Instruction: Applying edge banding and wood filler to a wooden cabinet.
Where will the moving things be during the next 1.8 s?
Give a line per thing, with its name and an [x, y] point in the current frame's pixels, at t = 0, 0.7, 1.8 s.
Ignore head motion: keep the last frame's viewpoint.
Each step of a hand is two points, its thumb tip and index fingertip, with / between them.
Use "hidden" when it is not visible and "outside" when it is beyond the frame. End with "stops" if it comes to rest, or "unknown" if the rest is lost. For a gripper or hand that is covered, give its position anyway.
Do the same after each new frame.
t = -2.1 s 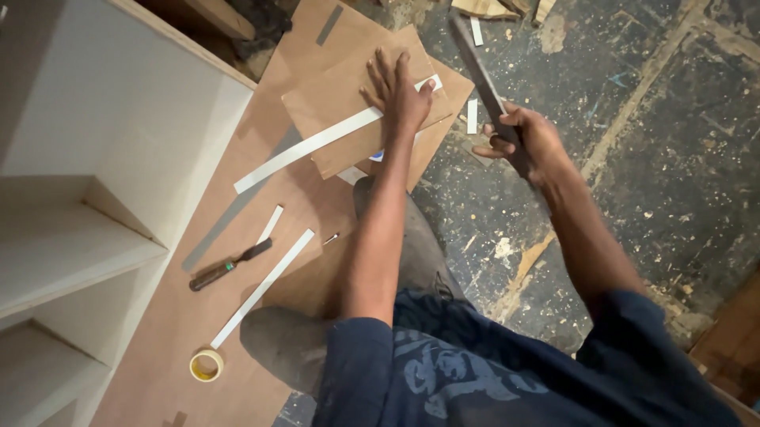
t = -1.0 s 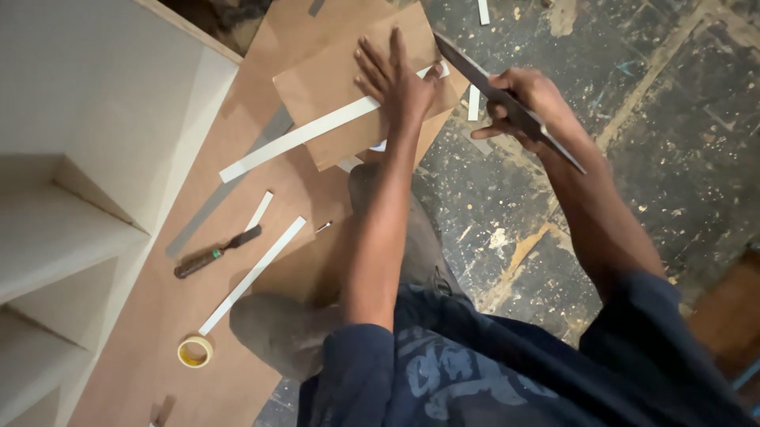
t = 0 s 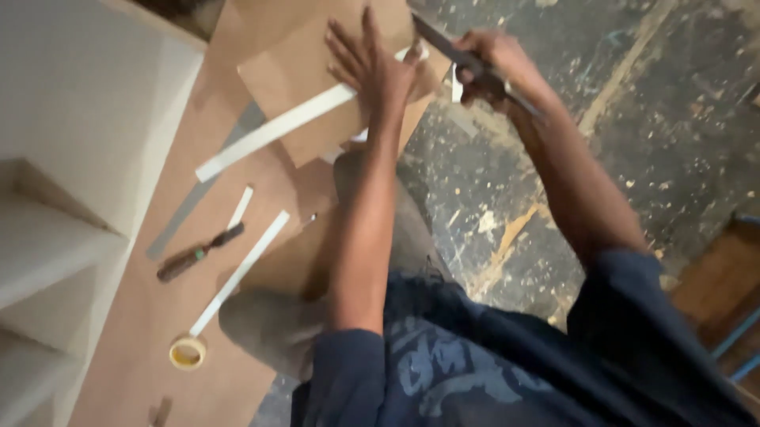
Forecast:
long metal file: [477, 69] [463, 81] [466, 161]
white edge banding strip with grey back: [306, 111] [299, 109] [310, 68]
left hand: [422, 47]/[363, 5] [417, 43]/[361, 0] [400, 11]/outside
right hand: [473, 44]/[460, 64] [448, 51]/[441, 63] [469, 196]/[484, 170]

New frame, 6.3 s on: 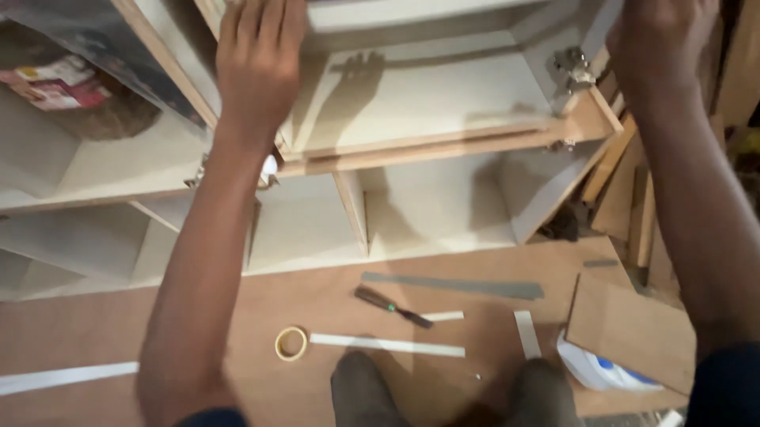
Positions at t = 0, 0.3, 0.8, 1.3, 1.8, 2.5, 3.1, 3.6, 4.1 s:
white edge banding strip with grey back: [445, 9] [403, 298] [380, 354] [372, 323] [379, 325] [380, 335] [395, 318] [419, 290] [357, 203]
left hand: [284, 40]/[293, 11] [329, 313]/[333, 296] [332, 365]/[327, 341] [350, 374]/[348, 363] [350, 366]/[350, 358] [354, 363]/[350, 354] [372, 363]/[363, 345] [339, 312]/[339, 308] [340, 236]/[340, 231]

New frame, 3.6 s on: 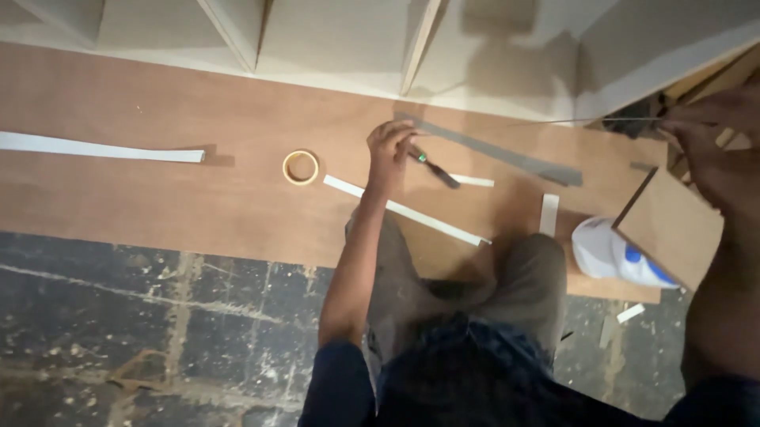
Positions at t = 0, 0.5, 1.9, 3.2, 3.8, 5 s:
white edge banding strip with grey back: [540, 122] [470, 9] [492, 28] [392, 174] [522, 250] [495, 260]
left hand: [414, 134]/[414, 130] [404, 67]/[406, 60] [390, 110]/[383, 100] [396, 185]/[414, 161] [496, 252]/[515, 234] [399, 255]/[386, 250]
right hand: [672, 130]/[674, 126] outside outside [546, 178]/[553, 161] [588, 279]/[588, 258] [592, 269]/[599, 261]

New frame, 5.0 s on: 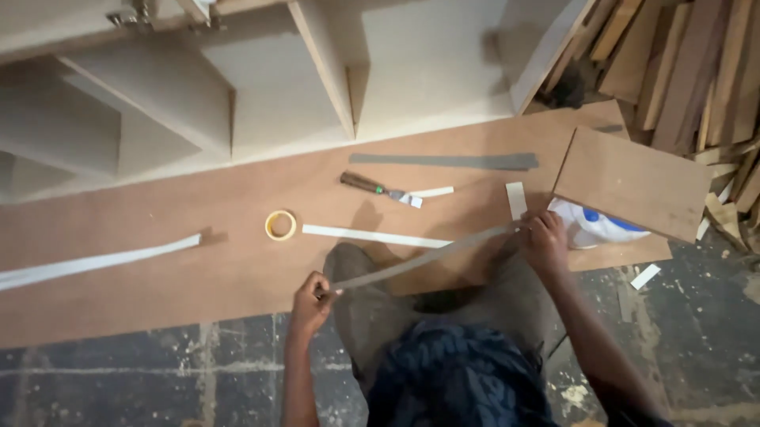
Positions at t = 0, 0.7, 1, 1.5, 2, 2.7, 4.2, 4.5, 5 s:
white edge banding strip with grey back: [425, 257] [400, 247] [393, 247] [385, 258] [390, 260] [408, 260] [401, 242] stops
small plywood board: [633, 184] [633, 184] [588, 145] [465, 125] [452, 143] [452, 154] stops
white plastic glue tub: [590, 227] [590, 227] [590, 227] [590, 227] [590, 227] [590, 227] [569, 211] [551, 218] [537, 191]
round blue lid: hidden hidden hidden [604, 174] [604, 174] [604, 174] [584, 207] [562, 219] [541, 193]
short wide laminate spreader: [517, 200] [517, 200] [517, 200] [517, 200] [517, 200] [501, 164] [666, 200] [641, 208] [615, 181]
left hand: [339, 285]/[324, 286] [348, 291]/[344, 285] [340, 291]/[336, 286] [322, 297]/[322, 291] [327, 299]/[326, 292] [341, 301]/[339, 295] [521, 190]/[525, 195] [493, 202]/[501, 203] [484, 175]/[497, 173]
right hand: [522, 230]/[521, 220] [572, 192]/[561, 195] [536, 166]/[538, 165] [440, 154]/[441, 149] [430, 175]/[422, 183] [485, 183]/[489, 179] [651, 228]/[645, 221] [640, 235]/[632, 224] [619, 211]/[591, 190]

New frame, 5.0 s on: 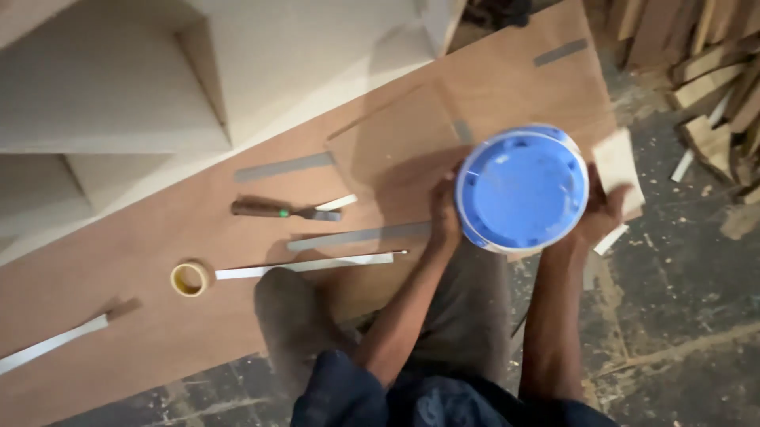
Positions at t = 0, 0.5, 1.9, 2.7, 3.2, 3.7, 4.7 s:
white plastic glue tub: [518, 192] [391, 192] hidden [299, 251] stops
round blue lid: [525, 189] [404, 185] [409, 202] [16, 147] [25, 59] stops
short wide laminate spreader: [619, 174] [472, 156] hidden [447, 212] [419, 185] [397, 214] hidden
left hand: [451, 177]/[469, 165] [339, 177]/[352, 165] [421, 201]/[391, 161] [168, 221]/[161, 219] [186, 186]/[128, 153] [261, 260]/[224, 236] [230, 276]/[229, 219]
right hand: [628, 192]/[591, 163] [507, 163]/[481, 146] unknown

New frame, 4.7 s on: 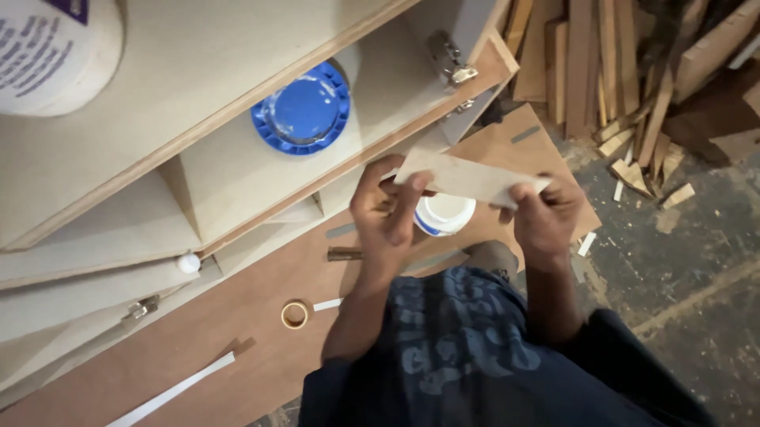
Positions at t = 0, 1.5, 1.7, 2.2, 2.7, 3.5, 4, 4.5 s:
short wide laminate spreader: [471, 180] [463, 197] [448, 182] [441, 174] [477, 186] [458, 200] [463, 153] outside
left hand: [420, 179]/[407, 160] [404, 239]/[405, 242] [386, 245]/[383, 245] [362, 271]/[357, 268] [369, 261]/[363, 259] [364, 264]/[360, 261] [219, 293]/[208, 286] unknown
right hand: [511, 190]/[504, 199] [483, 200]/[481, 190] [460, 189]/[458, 187] [451, 173]/[449, 168] [501, 176]/[497, 173] [480, 206]/[481, 199] [447, 198]/[425, 171] [554, 5]/[467, 11]

